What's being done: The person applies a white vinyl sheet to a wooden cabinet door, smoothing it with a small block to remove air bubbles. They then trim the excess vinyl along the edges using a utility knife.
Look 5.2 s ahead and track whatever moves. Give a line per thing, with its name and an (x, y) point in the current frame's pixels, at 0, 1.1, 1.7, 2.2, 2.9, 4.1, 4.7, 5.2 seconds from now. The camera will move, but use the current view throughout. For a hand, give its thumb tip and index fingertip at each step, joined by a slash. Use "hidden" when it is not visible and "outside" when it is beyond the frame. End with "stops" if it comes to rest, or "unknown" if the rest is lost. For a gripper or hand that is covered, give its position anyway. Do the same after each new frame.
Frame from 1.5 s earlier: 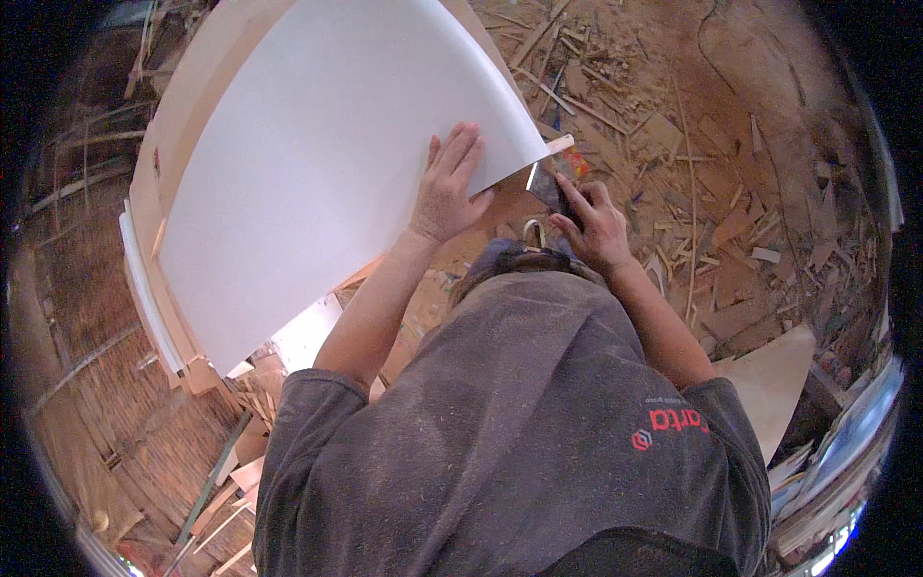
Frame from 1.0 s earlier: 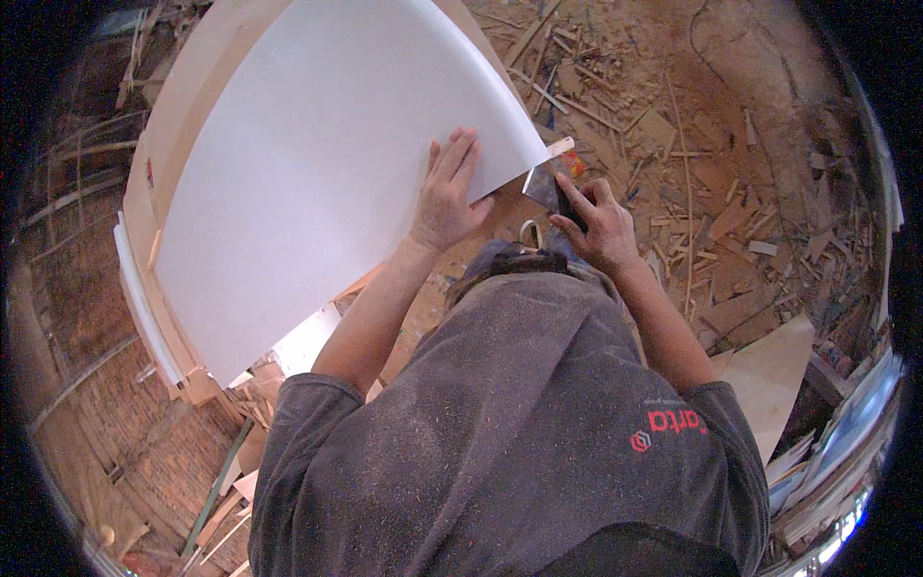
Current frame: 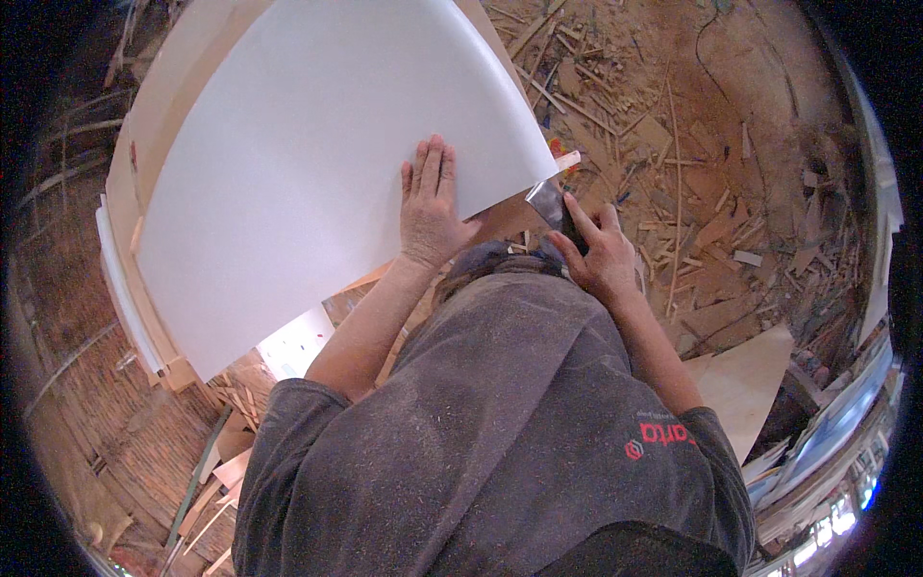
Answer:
flat dark metal blade: (552, 211) (546, 213) (545, 222) (549, 216) (554, 212) (537, 197) (517, 145) (488, 86)
white vinyl offcut strip: hidden hidden hidden hidden hidden hidden (542, 121) (535, 67)
left hand: (474, 213)/(446, 145) (475, 214)/(447, 146) (475, 221)/(449, 159) (475, 218)/(451, 156) (448, 161)/(398, 120) (423, 123)/(373, 90) (424, 125)/(374, 92) (433, 127)/(381, 94)
right hand: (553, 238)/(568, 197) (541, 236)/(563, 199) (543, 245)/(560, 204) (537, 242)/(564, 199) (550, 246)/(571, 203) (536, 232)/(555, 190) (515, 176)/(536, 153) (486, 110)/(507, 78)

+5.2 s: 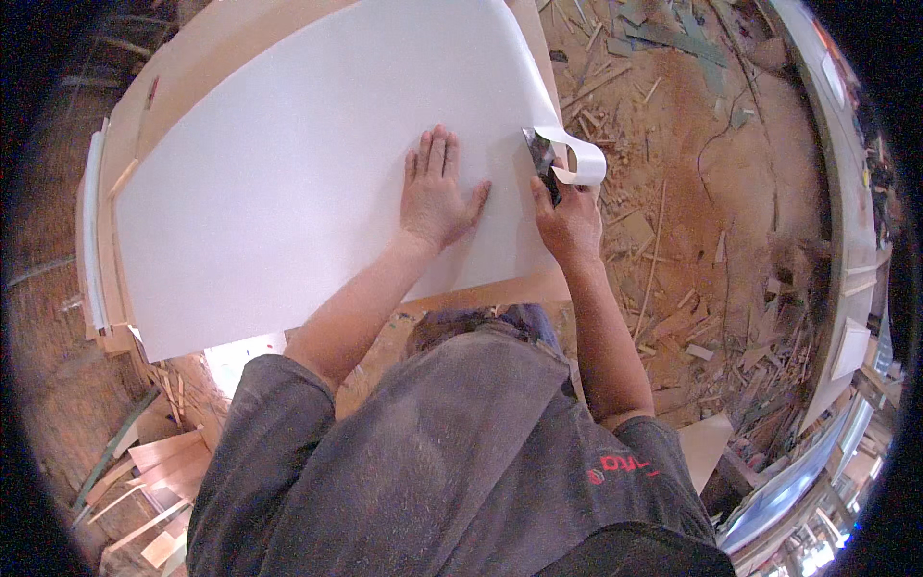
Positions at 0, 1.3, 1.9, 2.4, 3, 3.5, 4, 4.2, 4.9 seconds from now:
flat dark metal blade: (544, 162) (494, 46) (478, 12) outside (654, 222) (588, 262) (570, 238) (599, 215) (448, 152)
white vinyl offcut strip: (588, 159) (592, 98) (555, 58) (567, 16) hidden hidden hidden hidden hidden
left hand: (483, 182)/(446, 134) (479, 202)/(443, 152) (478, 208)/(443, 155) (477, 208)/(444, 152) (489, 198)/(486, 150) (531, 215)/(534, 178) (422, 265)/(391, 225) (397, 292)/(364, 258) (450, 401)/(448, 398)
right hand: (536, 183)/(559, 159) (489, 57)/(504, 43) (468, 26)/(491, 2) outside (655, 217)/(649, 222) (590, 293)/(606, 254) (572, 268)/(590, 238) (579, 235)/(602, 201) (467, 176)/(454, 132)

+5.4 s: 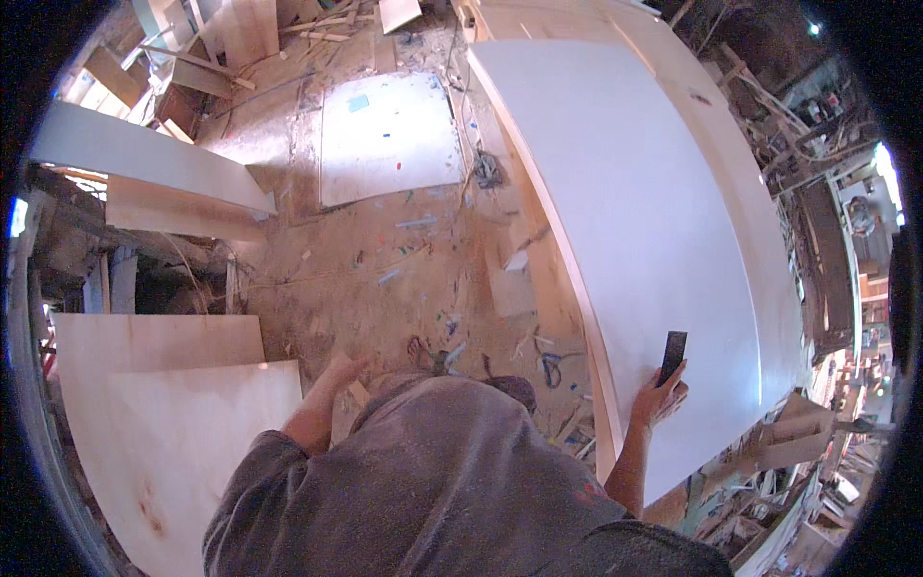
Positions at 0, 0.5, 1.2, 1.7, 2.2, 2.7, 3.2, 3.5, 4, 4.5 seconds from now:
flat dark metal blade: (672, 358) (646, 249) (641, 183) (569, 258) (567, 274) (651, 324) (517, 292) (478, 261) (482, 220) (484, 215)
wooden door panel covered in white vinyl: (642, 238) (642, 238) (642, 238) (612, 225) (606, 209) (619, 217) (614, 227) (606, 226) (598, 207) (597, 197)
left hand: (368, 362)/(359, 361) (352, 279)/(347, 277) (438, 69)/(430, 86) (492, 77)/(487, 93) (465, 87)/(458, 100) (475, 150)/(467, 161) (538, 184)/(522, 193) (510, 188)/(505, 200) (511, 183)/(502, 195) (518, 166)/(513, 185)
right hand: (662, 372)/(688, 360) (635, 263)/(658, 245) (633, 197)/(659, 184) (559, 239)/(566, 276) (560, 255)/(560, 280) (637, 308)/(630, 334) (532, 286)/(533, 294) (475, 253)/(481, 259) (467, 226)/(480, 230) (470, 222)/(481, 229)

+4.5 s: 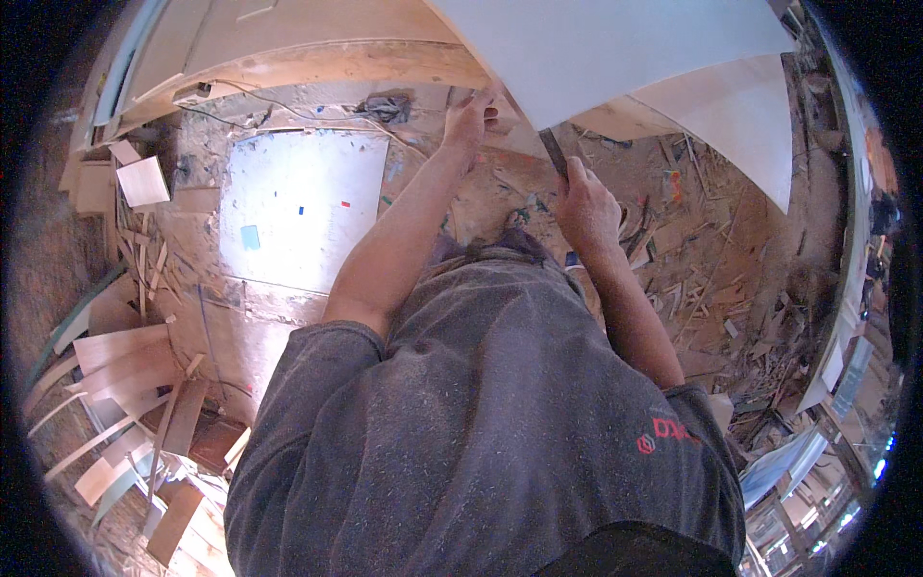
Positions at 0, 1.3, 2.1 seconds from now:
flat dark metal blade: (557, 159) (590, 186) (562, 140)
wooden door panel covered in white vinyl: (598, 36) (582, 9) (582, 9)
left hand: (490, 84)/(495, 98) (537, 127)/(533, 133) (535, 124)/(533, 127)
right hand: (562, 179)/(571, 170) (584, 185)/(597, 145) (571, 159)/(574, 131)

